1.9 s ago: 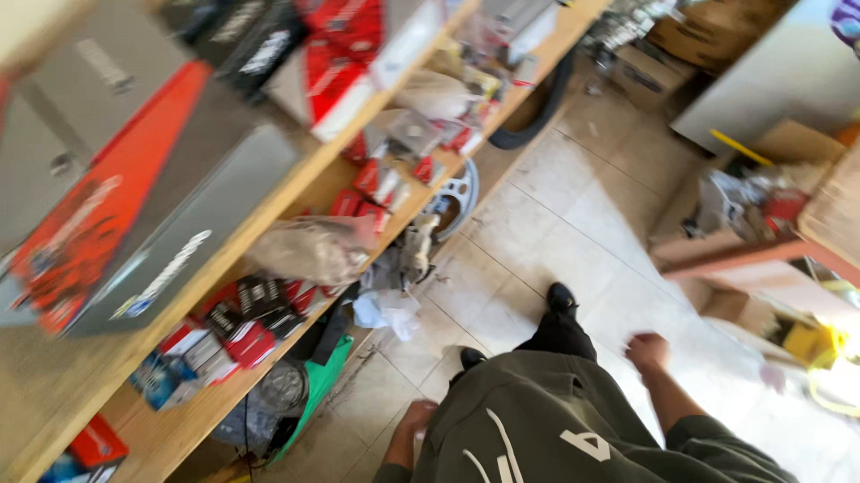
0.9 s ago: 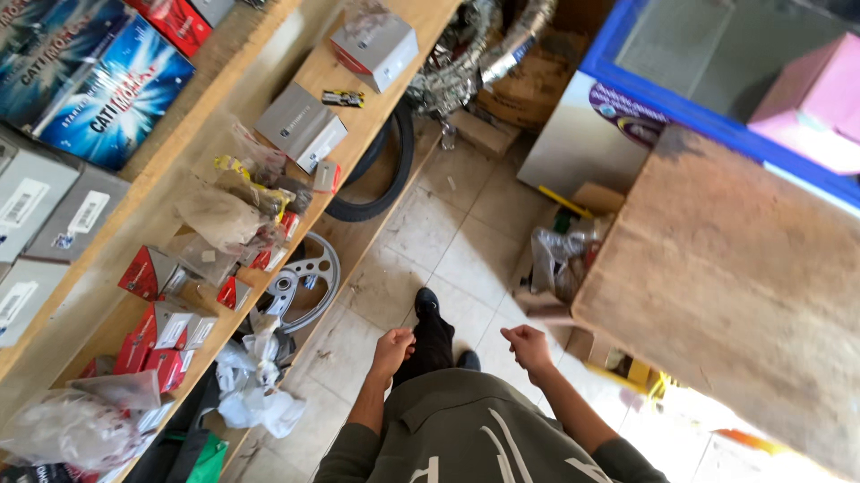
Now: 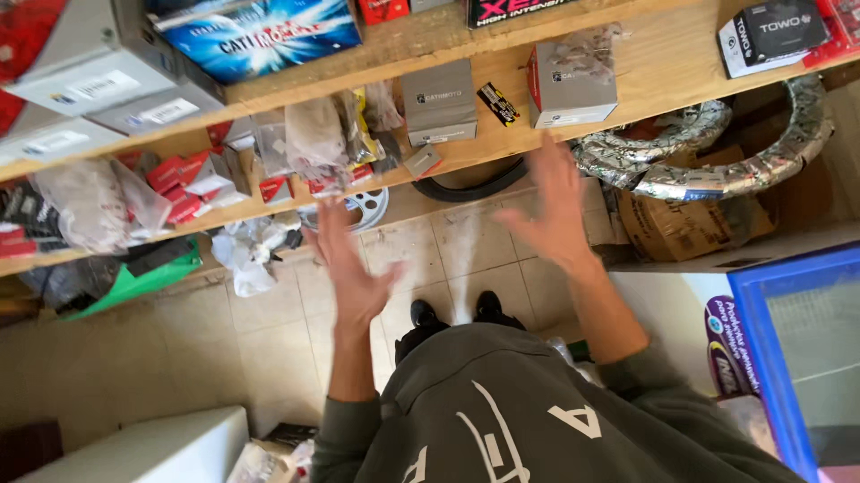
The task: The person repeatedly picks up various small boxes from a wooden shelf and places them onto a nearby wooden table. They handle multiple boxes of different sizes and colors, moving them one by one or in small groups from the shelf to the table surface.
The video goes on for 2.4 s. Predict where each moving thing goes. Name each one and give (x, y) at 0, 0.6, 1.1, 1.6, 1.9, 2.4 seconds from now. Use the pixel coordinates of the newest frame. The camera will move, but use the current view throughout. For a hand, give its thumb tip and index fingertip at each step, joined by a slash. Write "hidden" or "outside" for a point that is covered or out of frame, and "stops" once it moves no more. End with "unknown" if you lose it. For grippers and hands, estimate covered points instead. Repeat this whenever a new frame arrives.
left hand: (320, 232)/(316, 194) (422, 274)/(406, 257) (335, 295)/(337, 297) (303, 432)/(320, 450) (278, 462)/(297, 464) (193, 390)/(207, 392)
right hand: (540, 189)/(558, 130) (505, 284)/(512, 275) (473, 321)/(476, 317) (318, 265)/(329, 261) (259, 325)/(264, 314) (68, 297)/(78, 271)

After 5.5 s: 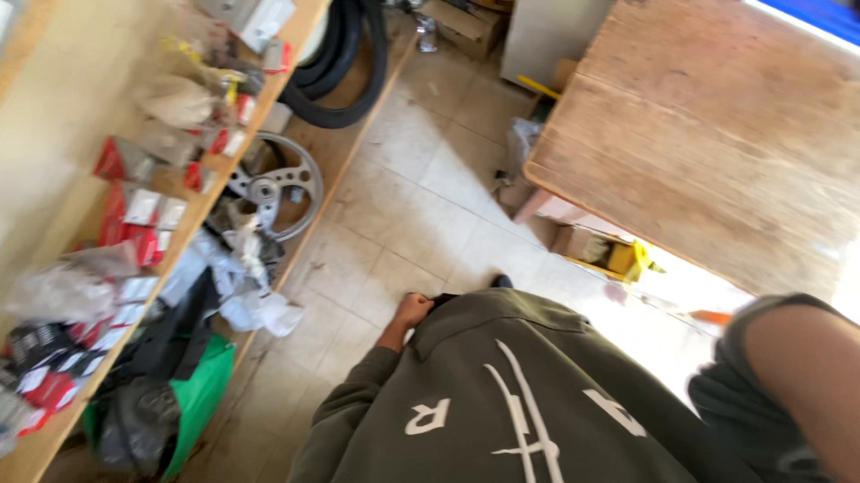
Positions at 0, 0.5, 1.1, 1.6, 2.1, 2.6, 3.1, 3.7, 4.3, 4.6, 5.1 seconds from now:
left hand: (436, 304)/(432, 309) (435, 307)/(430, 311) (435, 306)/(432, 312) (400, 307)/(397, 310) (224, 320)/(235, 324) (197, 280)/(192, 278) outside/(1, 196) outside outside outside outside

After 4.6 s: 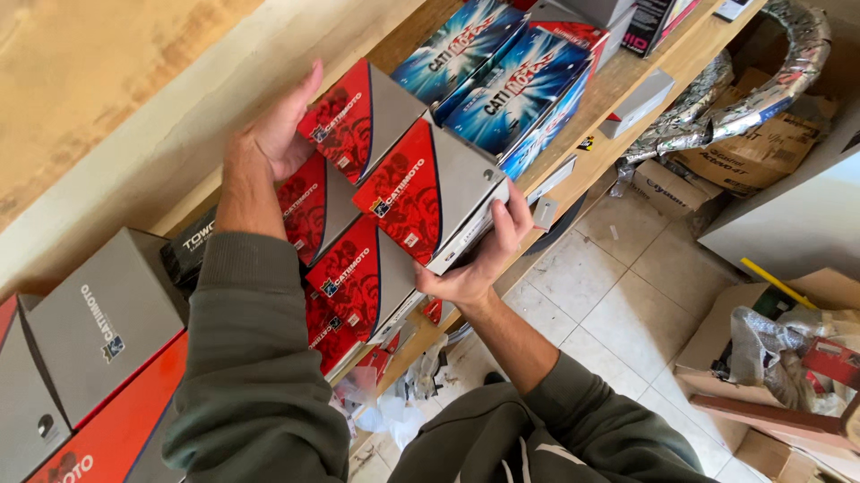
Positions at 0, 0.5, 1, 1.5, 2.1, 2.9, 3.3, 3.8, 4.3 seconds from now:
stack of red and gray Catimoto boxes: (400, 161) (407, 126) (619, 129) outside outside outside outside outside outside
left hand: (321, 64)/(314, 79) (318, 42)/(338, 63) (498, 47)/(500, 65) outside outside outside outside outside outside
right hand: (415, 257)/(497, 202) (410, 244)/(518, 182) (711, 338)/outside outside outside outside outside outside outside

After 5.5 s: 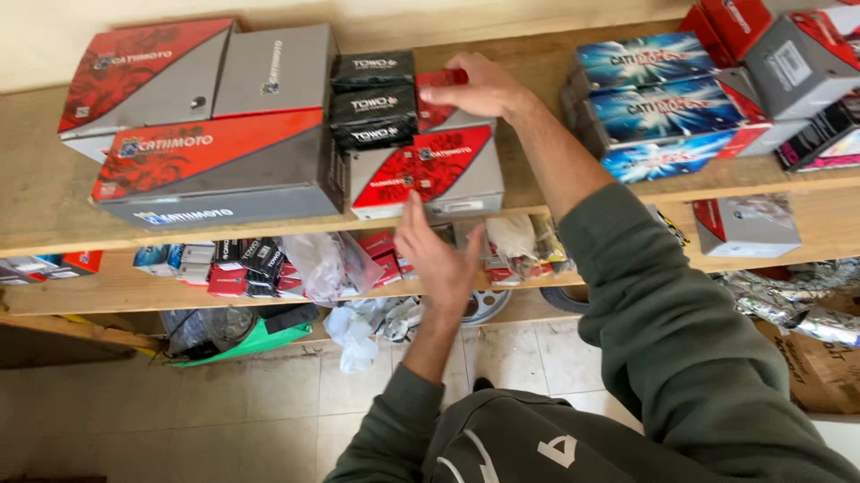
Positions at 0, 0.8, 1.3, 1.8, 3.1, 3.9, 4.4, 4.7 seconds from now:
small red and gray Catimoto box: (457, 170) (471, 215) (520, 425) outside outside hidden hidden hidden
small red and gray Catimoto box: (450, 102) (458, 133) (580, 357) outside outside hidden hidden hidden
left hand: (483, 223)/(414, 194) (459, 250)/(458, 231) (508, 439)/(496, 416) outside outside outside (406, 395)/(399, 388) (399, 313)/(397, 308)
right hand: (426, 92)/(446, 63) (459, 166)/(437, 84) (570, 438)/(589, 308) outside outside outside (490, 344)/(497, 325) (407, 149)/(418, 62)

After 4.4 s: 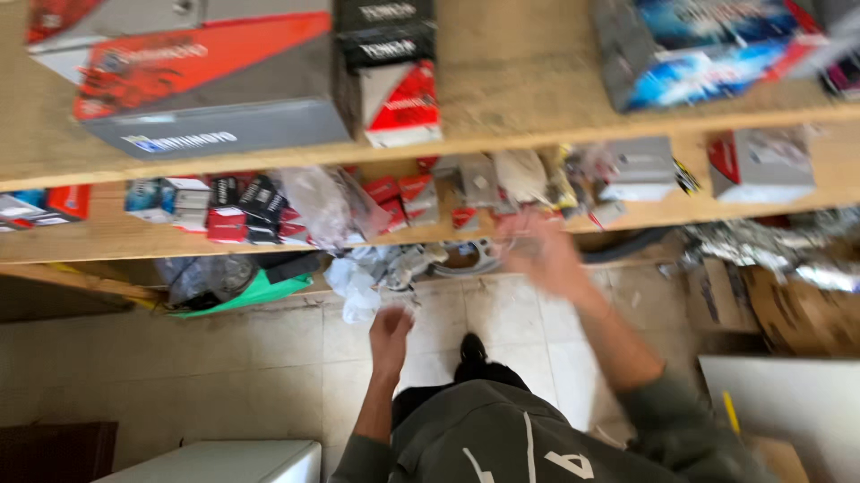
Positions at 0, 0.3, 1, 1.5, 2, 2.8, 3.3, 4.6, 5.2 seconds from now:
bunch of black Towo boxes: (386, 13) (386, 13) (504, 40) (567, 399) outside outside stops
black Towo box: (388, 50) (388, 50) (492, 106) (539, 406) outside outside outside hidden hidden
left hand: (408, 318)/(401, 312) (404, 222)/(402, 216) (418, 231)/(427, 202) (554, 377)/(571, 386) outside outside outside outside/(554, 479) (451, 403)/(450, 408)
right hand: (493, 257)/(500, 239) (412, 44)/outside (506, 117)/(546, 22) (544, 442)/(608, 444) outside outside outside outside (531, 416)/(535, 411)

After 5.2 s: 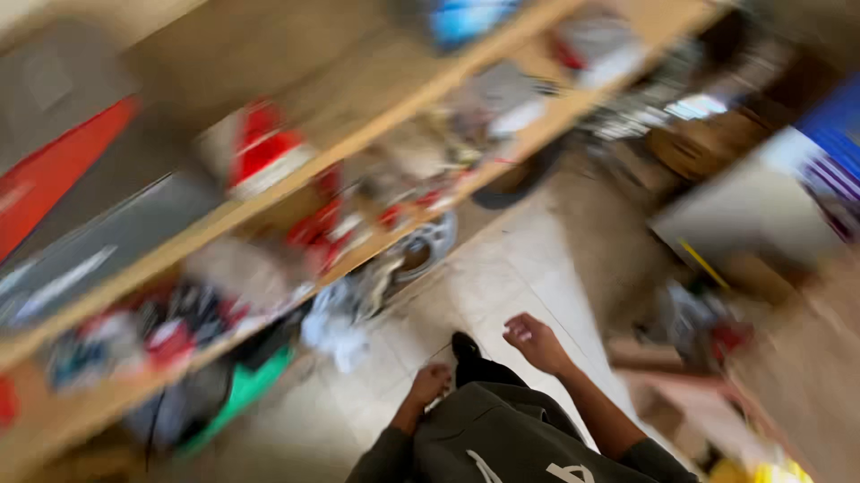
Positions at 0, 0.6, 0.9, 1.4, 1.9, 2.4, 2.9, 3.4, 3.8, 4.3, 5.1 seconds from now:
long orange and gray Catimoto box: (87, 215) (86, 203) (16, 291) (511, 310) (790, 411) outside outside outside hidden hidden hidden
left hand: (447, 373)/(448, 378) outside outside (425, 317)/(414, 286) (656, 335)/(656, 340) (735, 383)/(723, 383) (701, 367)/(691, 370) (717, 401)/(705, 398) (640, 402)/(634, 401) (324, 397)/(338, 409) (145, 269)/(148, 257)
right hand: (507, 339)/(509, 334) (100, 237)/(105, 141) (46, 333)/(77, 232) (607, 366)/(632, 373) outside outside outside outside (711, 411)/(695, 404) (469, 315)/(458, 304) (61, 132)/outside

